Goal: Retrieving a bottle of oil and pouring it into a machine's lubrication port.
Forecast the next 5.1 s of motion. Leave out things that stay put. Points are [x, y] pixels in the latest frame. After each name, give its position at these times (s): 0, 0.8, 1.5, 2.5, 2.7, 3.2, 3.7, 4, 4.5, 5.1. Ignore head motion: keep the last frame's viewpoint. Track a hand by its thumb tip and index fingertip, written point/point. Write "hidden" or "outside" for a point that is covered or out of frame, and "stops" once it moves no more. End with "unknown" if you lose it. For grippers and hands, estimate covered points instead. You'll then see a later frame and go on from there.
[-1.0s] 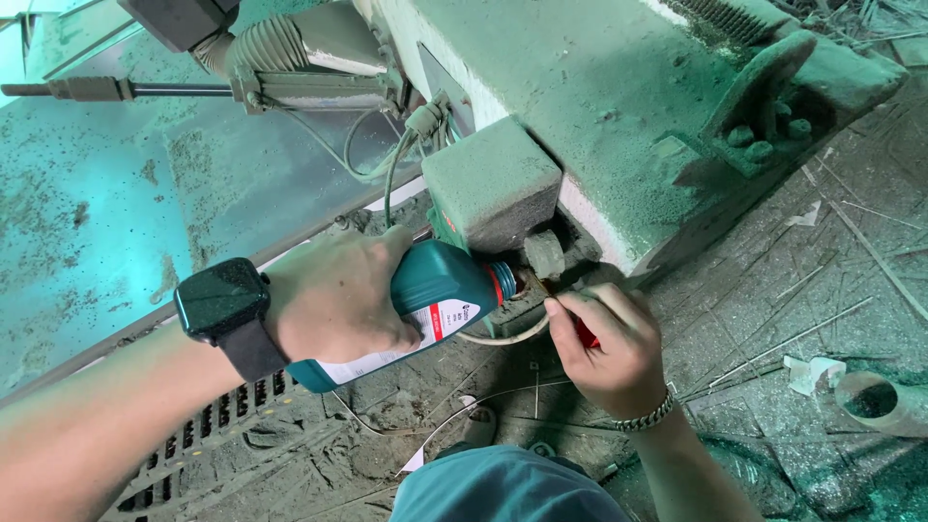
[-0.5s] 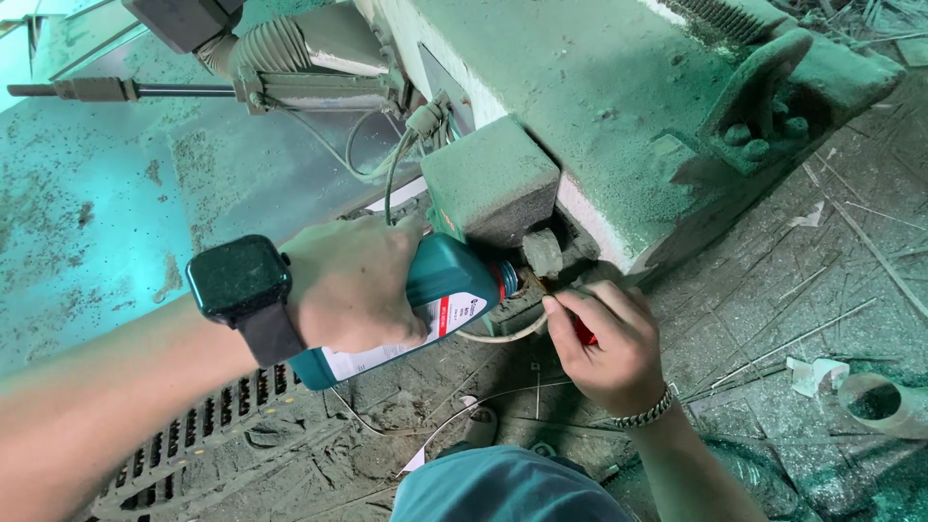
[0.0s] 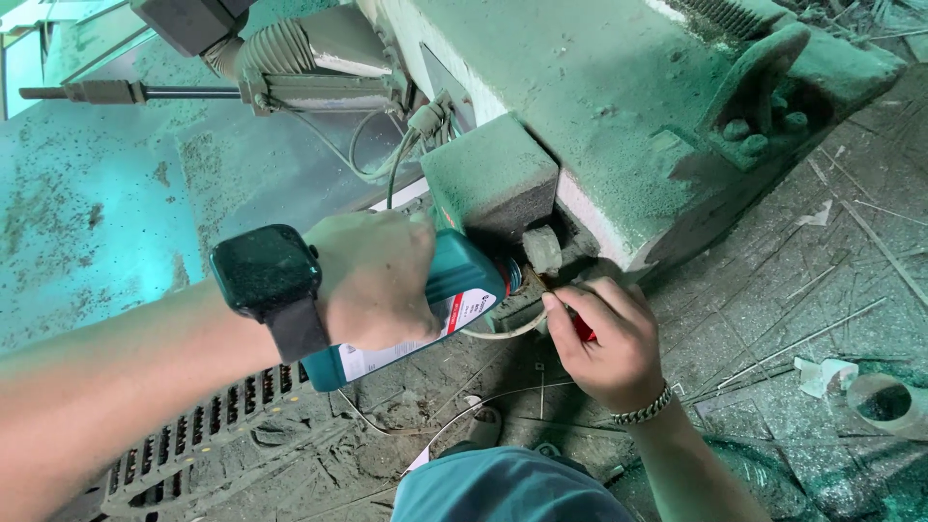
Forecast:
teal oil bottle: [420, 304] [456, 289] [467, 288] [472, 287] [471, 287] [461, 289] [416, 316] [390, 317] [345, 329] [346, 313]
red bottle cap: [583, 328] [582, 329] [583, 328] [581, 329] [581, 329] [578, 330] [578, 328] [560, 332] hidden hidden
yellow oil port lid: [534, 280] [537, 281] [537, 280] [536, 281] [535, 281] [532, 282] [530, 278] [518, 272] [493, 267] [501, 266]
left hand: [434, 323]/[406, 260] [449, 298]/[421, 231] [457, 292]/[429, 222] [458, 290]/[431, 214] [456, 291]/[428, 213] [441, 306]/[414, 223] [424, 351]/[390, 282] [406, 354]/[357, 297] [364, 360]/[320, 307] [358, 345]/[324, 291]
right hand: [553, 295]/[554, 300] [552, 296]/[555, 298] [550, 298]/[553, 300] [551, 298]/[552, 299] [551, 297]/[553, 300] [548, 297]/[550, 298] [543, 295]/[549, 297] [527, 294]/[530, 290] [487, 278]/[493, 281] [500, 318]/[503, 283]

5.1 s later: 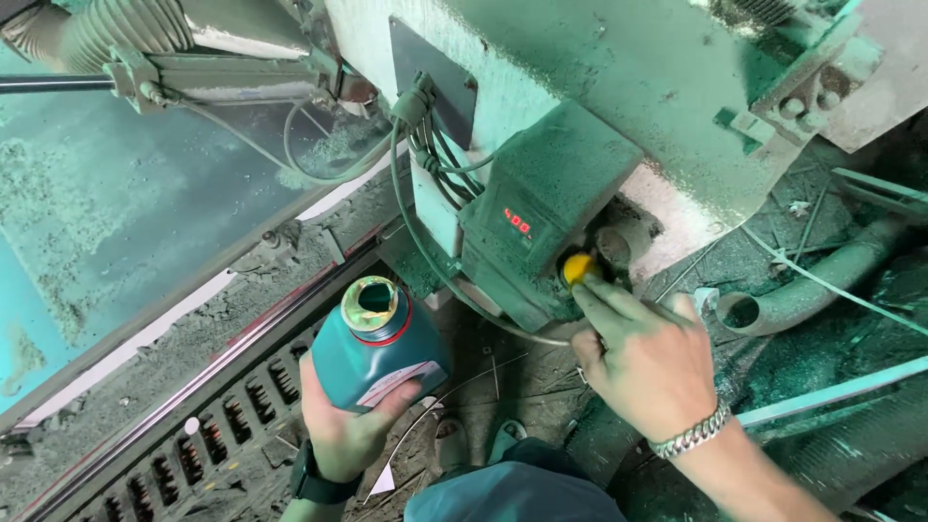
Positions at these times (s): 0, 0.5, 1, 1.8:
teal oil bottle: [377, 355] [382, 334] [396, 331] [751, 461]
left hand: [409, 391]/[335, 335] [411, 371]/[343, 313] [425, 371]/[355, 307] [772, 487]/[752, 416]
right hand: [589, 325]/[577, 286] [583, 323]/[578, 271] [589, 329]/[572, 278] [837, 428]/[836, 348]

